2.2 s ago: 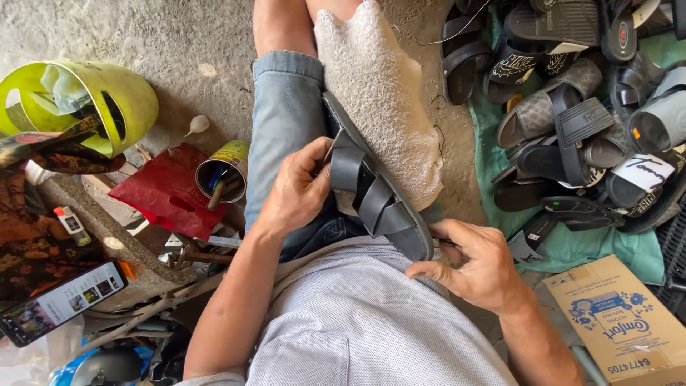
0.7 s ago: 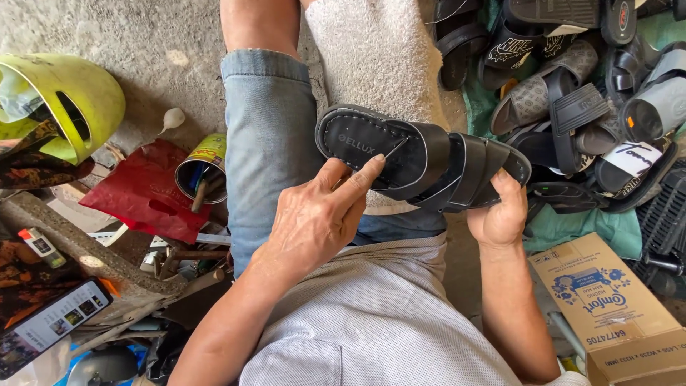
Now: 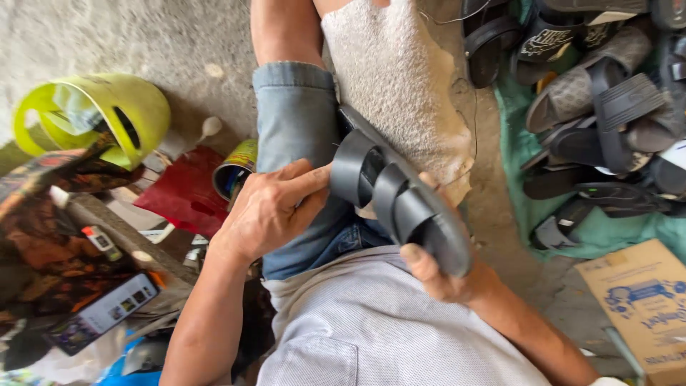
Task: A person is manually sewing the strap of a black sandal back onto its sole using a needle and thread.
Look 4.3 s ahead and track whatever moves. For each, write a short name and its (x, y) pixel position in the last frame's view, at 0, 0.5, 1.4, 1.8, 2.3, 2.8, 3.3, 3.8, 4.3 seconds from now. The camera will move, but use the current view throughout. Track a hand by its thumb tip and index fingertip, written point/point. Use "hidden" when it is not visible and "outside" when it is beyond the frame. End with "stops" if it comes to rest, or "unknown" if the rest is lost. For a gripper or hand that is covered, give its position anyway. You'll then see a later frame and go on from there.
black cross-strap sandal: (399, 191) (347, 226) (357, 213) (357, 204) (366, 218) (365, 208) (353, 193) (414, 150) (414, 159)
sewing awl needle: (351, 167) (325, 176) hidden hidden (301, 210) (280, 215) (270, 195) (316, 181) (372, 166)
black sewing thread: hidden (439, 199) (386, 204) (442, 109) (450, 124) (308, 199) hidden hidden hidden
left hand: (319, 196)/(339, 173) (308, 206)/(329, 184) (303, 208)/(318, 193) (319, 193)/(323, 204) (306, 207)/(290, 215) (291, 218)/(275, 224) (286, 191)/(298, 204) (328, 183)/(324, 178) (359, 155)/(367, 154)
right hand: (415, 251)/(423, 185) (359, 296)/(370, 223) (401, 234)/(399, 227) (384, 180)/(366, 162) (392, 195)/(346, 170) (398, 200)/(388, 179) (397, 312)/(388, 268) (491, 186)/(465, 171) (487, 193)/(460, 166)

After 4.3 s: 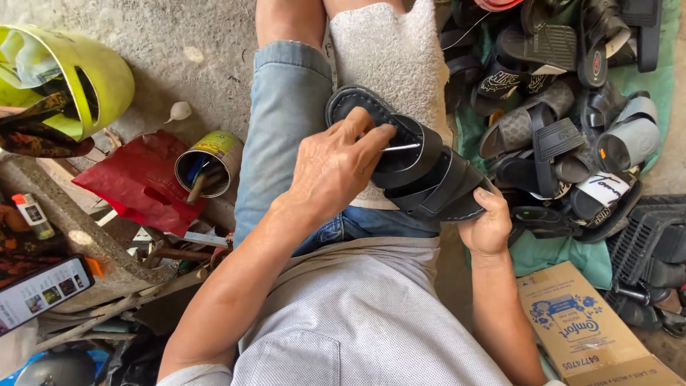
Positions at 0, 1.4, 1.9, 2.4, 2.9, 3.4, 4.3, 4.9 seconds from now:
black cross-strap sandal: (413, 158) (376, 169) (397, 168) (423, 151) (414, 152) (417, 147) (348, 200) (350, 196)
sewing awl needle: (392, 149) (361, 118) (379, 119) (349, 105) (402, 142) (409, 128) (352, 161) (372, 156)
black sewing thread: hidden (457, 179) (455, 243) hidden hidden hidden hidden (470, 133)
left hand: (381, 137)/(388, 137) (369, 163)/(380, 147) (402, 147)/(388, 155) (363, 136)/(365, 127) (372, 169)/(396, 147) (377, 158)/(406, 128) (331, 178)/(344, 168) (330, 171)/(342, 166)
right hand: (479, 192)/(456, 167) (453, 277)/(451, 175) (436, 256)/(459, 255) (494, 168)/(480, 159) (489, 159)/(473, 153) (489, 164)/(474, 144) (458, 262)/(441, 214) (412, 206)/(412, 197)

